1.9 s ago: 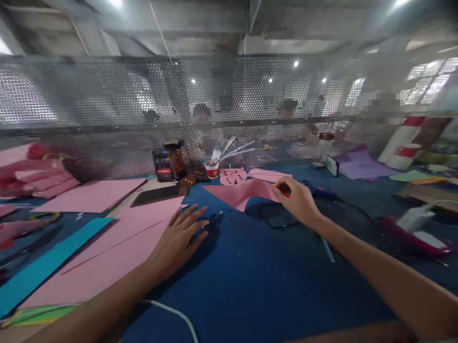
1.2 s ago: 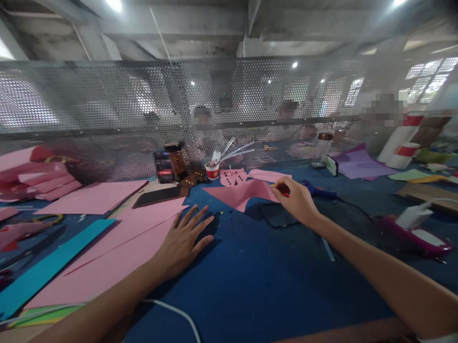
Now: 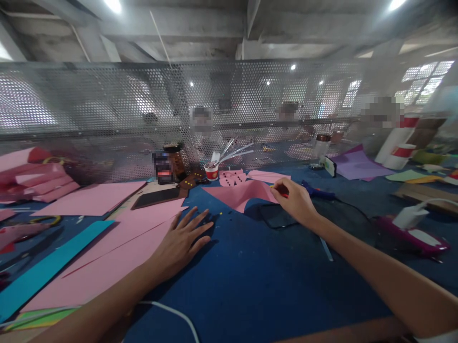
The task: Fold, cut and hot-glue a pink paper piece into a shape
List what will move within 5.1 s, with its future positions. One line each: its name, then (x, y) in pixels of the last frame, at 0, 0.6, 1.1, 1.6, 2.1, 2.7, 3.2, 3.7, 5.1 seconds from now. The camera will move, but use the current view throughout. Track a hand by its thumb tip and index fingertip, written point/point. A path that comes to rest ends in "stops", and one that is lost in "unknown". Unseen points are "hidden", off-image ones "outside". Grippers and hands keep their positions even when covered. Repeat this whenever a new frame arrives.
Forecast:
left hand: (209, 239)/(215, 222) (210, 237)/(214, 219) (206, 234)/(208, 221) (214, 233)/(217, 216) (227, 237)/(232, 219) (233, 227)/(233, 214) (229, 221)/(224, 208) (199, 228)/(195, 213) (206, 230)/(209, 216)

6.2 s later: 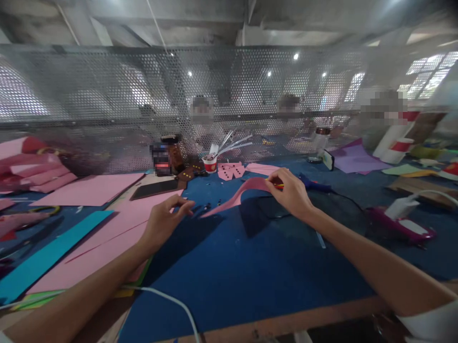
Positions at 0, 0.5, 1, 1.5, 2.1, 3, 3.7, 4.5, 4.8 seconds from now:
pink triangular paper piece: (240, 191) (240, 202) (243, 221) (213, 234) (226, 219) (227, 235) stops
left hand: (193, 202)/(192, 209) (203, 216)/(202, 222) (219, 243)/(214, 204) (201, 221)/(201, 192) (217, 227)/(212, 199) (208, 255)/(209, 260) (206, 252)/(212, 254) (206, 256)/(203, 261) (204, 253)/(202, 260)
right hand: (269, 182)/(271, 183) (269, 182)/(269, 182) (253, 189)/(251, 191) (246, 188)/(244, 191) (237, 193)/(236, 196) (260, 256)/(255, 245) (245, 245)/(241, 243) (247, 254)/(250, 248) (247, 253)/(251, 248)

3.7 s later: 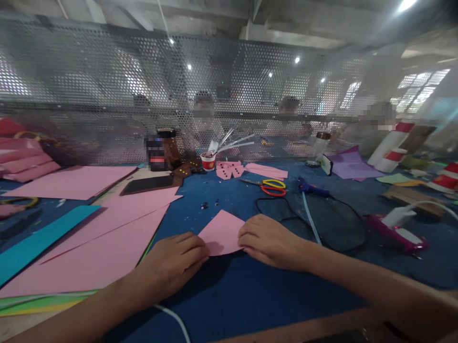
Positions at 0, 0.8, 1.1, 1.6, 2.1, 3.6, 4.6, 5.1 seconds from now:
pink triangular paper piece: (223, 234) (223, 238) (223, 237) (223, 238) (232, 238) (233, 238) (223, 232) (225, 234)
left hand: (203, 256)/(209, 259) (202, 261)/(199, 266) (201, 257)/(198, 264) (202, 258)/(198, 265) (201, 257)/(196, 265) (202, 256)/(196, 264) (201, 253)/(197, 259) (201, 254)/(193, 259)
right hand: (244, 250)/(240, 247) (246, 259)/(250, 253) (246, 259)/(251, 253) (248, 259)/(251, 253) (270, 190)/(270, 189) unknown

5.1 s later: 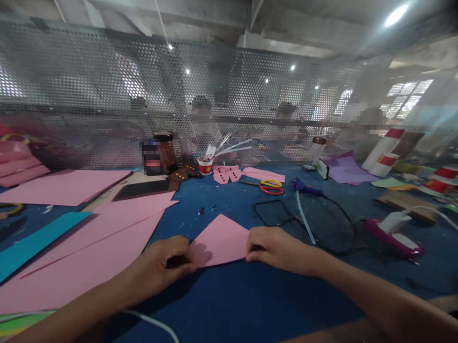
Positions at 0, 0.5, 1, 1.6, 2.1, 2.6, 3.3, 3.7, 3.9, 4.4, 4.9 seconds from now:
pink triangular paper piece: (222, 242) (221, 243) (222, 244) (223, 244) (224, 241) (226, 242) (230, 242) (231, 242) (231, 242) (232, 242) (224, 241)
left hand: (197, 264)/(188, 270) (196, 261)/(187, 270) (197, 262)/(186, 270) (194, 261)/(186, 272) (213, 271)/(209, 274) (218, 264)/(212, 269) stops
right hand: (247, 260)/(250, 259) (249, 257)/(252, 256) (250, 259)/(253, 258) (250, 258)/(255, 257) (250, 259)/(254, 257) (250, 259)/(255, 257) (268, 260)/(264, 260) (277, 256)/(271, 258) (283, 255)/(275, 258) (284, 258)/(274, 247) (244, 265)/(244, 262)

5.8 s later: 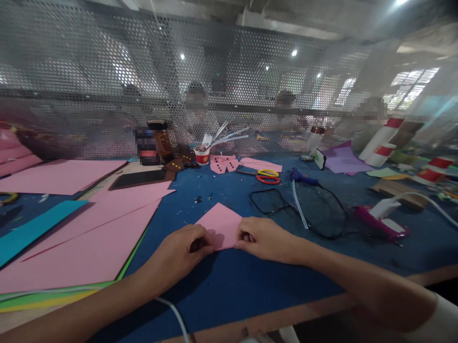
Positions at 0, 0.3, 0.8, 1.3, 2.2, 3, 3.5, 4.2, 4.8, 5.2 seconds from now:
left hand: (212, 246)/(209, 248) (212, 245)/(209, 247) (211, 247)/(208, 248) (212, 245)/(209, 248) (207, 250)/(228, 248) (208, 250)/(228, 249) (206, 251)/(229, 249) (207, 250)/(231, 248) stops
right hand: (239, 245)/(241, 243) (239, 244)/(242, 244) (240, 245)/(242, 243) (240, 244)/(242, 242) (239, 244)/(242, 243) (242, 242)/(244, 243) (249, 242)/(251, 241) (252, 244)/(255, 242) (256, 244)/(258, 242) (260, 244)/(261, 241)

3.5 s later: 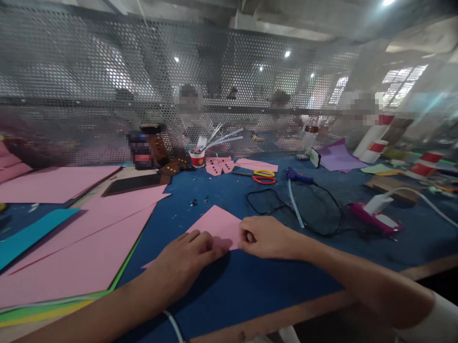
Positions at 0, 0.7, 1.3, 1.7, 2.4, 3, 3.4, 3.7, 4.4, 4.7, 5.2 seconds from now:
right hand: (245, 244)/(247, 243) (249, 245)/(251, 243) (253, 246)/(255, 243) (256, 245)/(258, 242) (263, 245)/(265, 241) (270, 243)/(271, 240) (271, 243)/(272, 240) (273, 242)/(273, 240) (276, 241)/(276, 240) (279, 240)/(276, 240) (281, 239)/(276, 240)

